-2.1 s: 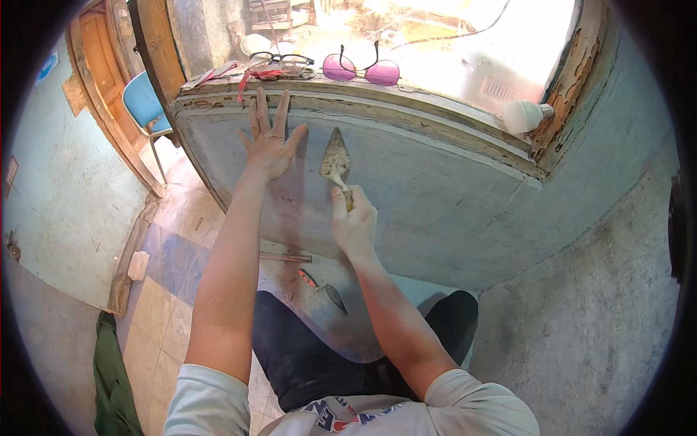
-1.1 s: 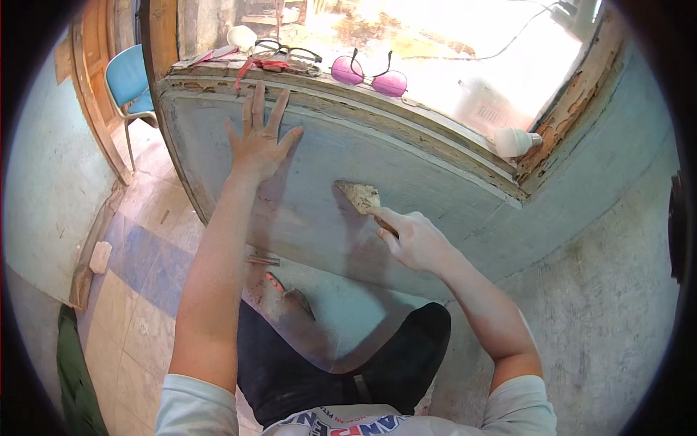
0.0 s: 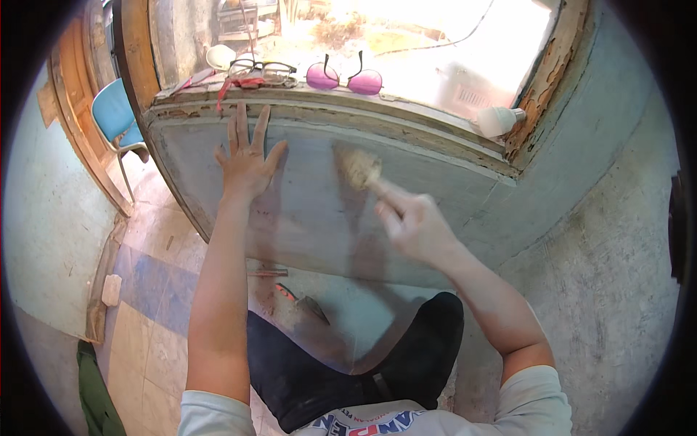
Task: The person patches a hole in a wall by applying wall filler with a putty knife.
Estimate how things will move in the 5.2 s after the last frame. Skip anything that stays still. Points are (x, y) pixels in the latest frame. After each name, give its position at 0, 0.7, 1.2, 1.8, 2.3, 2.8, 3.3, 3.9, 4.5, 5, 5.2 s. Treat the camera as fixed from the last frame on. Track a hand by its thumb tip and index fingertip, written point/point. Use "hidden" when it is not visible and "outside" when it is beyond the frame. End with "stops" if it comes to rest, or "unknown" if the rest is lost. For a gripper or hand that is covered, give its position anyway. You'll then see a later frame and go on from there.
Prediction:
pointed trowel with wooden handle: (370, 179) (362, 188) (379, 161) (359, 192) (359, 180) (372, 160) (363, 179) (355, 201) (360, 174) (356, 199) (351, 191)
right hand: (382, 205)/(375, 181) (378, 209)/(370, 193) (391, 191)/(382, 167) (374, 214)/(367, 195) (373, 206)/(365, 189) (379, 197)/(371, 175) (373, 209)/(365, 189) (365, 215)/(362, 201) (372, 201)/(366, 180) (365, 215)/(359, 199) (363, 210)/(357, 190)

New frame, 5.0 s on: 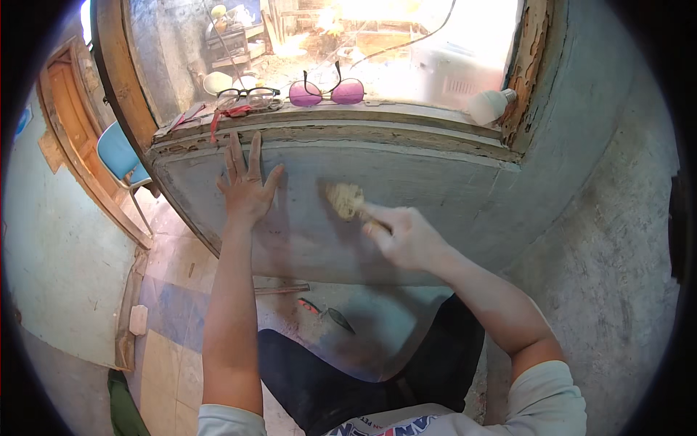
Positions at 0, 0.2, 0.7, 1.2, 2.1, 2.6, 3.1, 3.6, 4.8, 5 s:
pointed trowel with wooden handle: (358, 208) (353, 201) (361, 163) (354, 187) (349, 202) (351, 220) (346, 189) (361, 185) (349, 212) (347, 208)
right hand: (369, 224)/(362, 208) (366, 218)/(360, 199) (370, 196)/(363, 177) (364, 212)/(358, 192) (361, 224)/(354, 207) (359, 232)/(356, 217) (361, 210)/(358, 191) (368, 214)/(363, 192) (358, 231)/(356, 211) (354, 234)/(353, 216)

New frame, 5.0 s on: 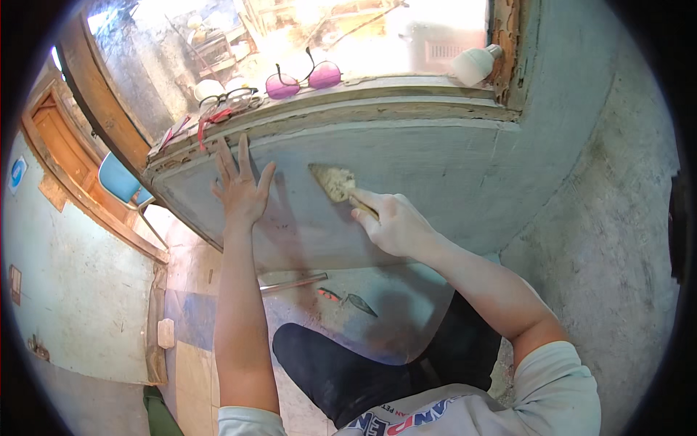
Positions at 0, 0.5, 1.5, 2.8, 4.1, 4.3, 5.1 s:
pointed trowel with wooden handle: (347, 192) (340, 216) (367, 195) (361, 203) (350, 172) (346, 181) (340, 183)
left hand: (274, 165)/(243, 133) (275, 167)/(244, 136) (275, 169)/(242, 138) (270, 166)/(234, 136) (284, 159)/(256, 129) (281, 162)/(256, 132) unknown
right hand: (358, 217)/(355, 199) (355, 228)/(349, 209) (378, 211)/(371, 193) (370, 224)/(365, 208) (362, 191)/(359, 181) (360, 194)/(359, 183) (359, 187)/(362, 182)

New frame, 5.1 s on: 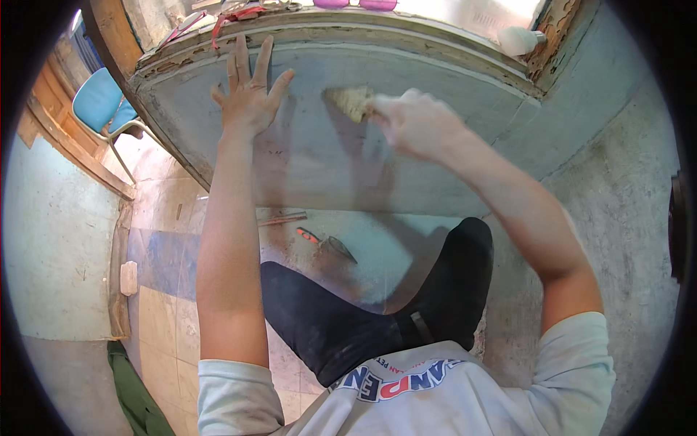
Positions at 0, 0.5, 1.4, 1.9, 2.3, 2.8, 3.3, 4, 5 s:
pointed trowel with wooden handle: (365, 107) (373, 81) (368, 83) (363, 101) (369, 78) (355, 119) (359, 120) (353, 152) (372, 157)
right hand: (386, 114)/(386, 111) (387, 97)/(390, 96) (384, 107)/(384, 105) (384, 114)/(385, 113) (382, 103)/(384, 104) (375, 135)/(375, 135) (374, 130)/(376, 132) (376, 170)/(378, 156) (384, 193)/(386, 182)

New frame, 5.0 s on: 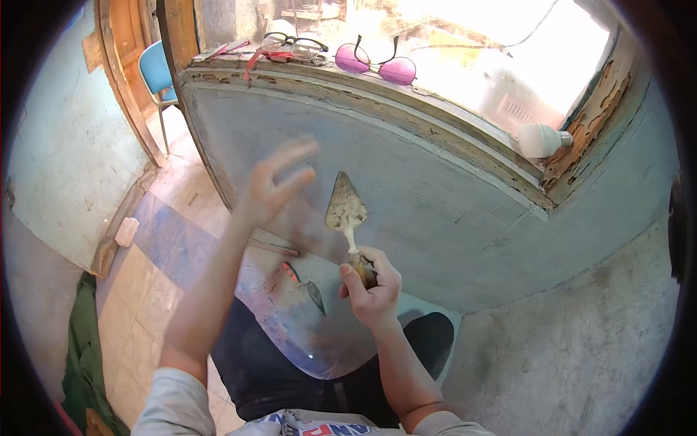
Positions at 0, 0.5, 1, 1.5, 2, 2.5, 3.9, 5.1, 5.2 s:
pointed trowel with wooden handle: (348, 227) (348, 257) (362, 261) (376, 270) (329, 180) (323, 205) (375, 166) (370, 177) (382, 163)
left hand: (310, 172)/(313, 146) (339, 216)/(337, 225) (359, 220)/(356, 224) (372, 227)/(374, 233) (219, 114)/(253, 122) (263, 124)/(273, 130) (268, 118)/(276, 128) stops
right hand: (346, 263)/(353, 254) (342, 288)/(349, 276) (366, 280)/(353, 265) (390, 277)/(353, 279) (324, 184)/(319, 198) (326, 194)/(321, 210) (352, 157)/(364, 160) (356, 163)/(364, 164) (360, 161)/(367, 161)

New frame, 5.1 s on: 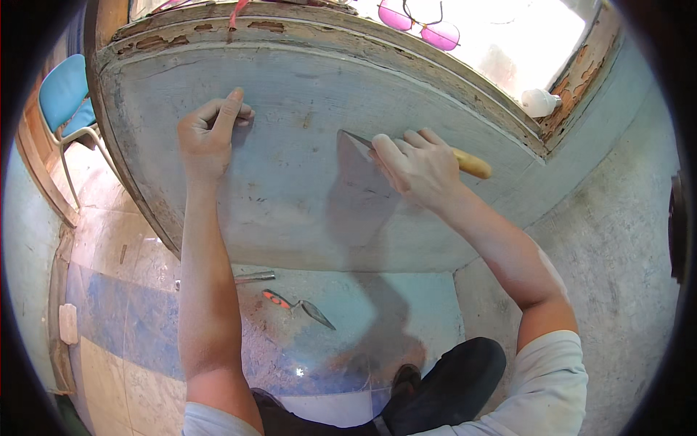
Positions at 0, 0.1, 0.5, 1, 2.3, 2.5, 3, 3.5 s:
pointed trowel with wooden handle: (405, 156) (419, 137) (415, 144) (421, 140) (425, 142) (414, 165) (426, 135) (436, 124)
right hand: (381, 143)/(395, 142) (386, 139)/(398, 138) (392, 136)/(403, 139) (387, 139)/(403, 142) (405, 134)/(413, 135) (398, 151)/(404, 150) (400, 134)/(404, 134) (400, 124)/(412, 129)

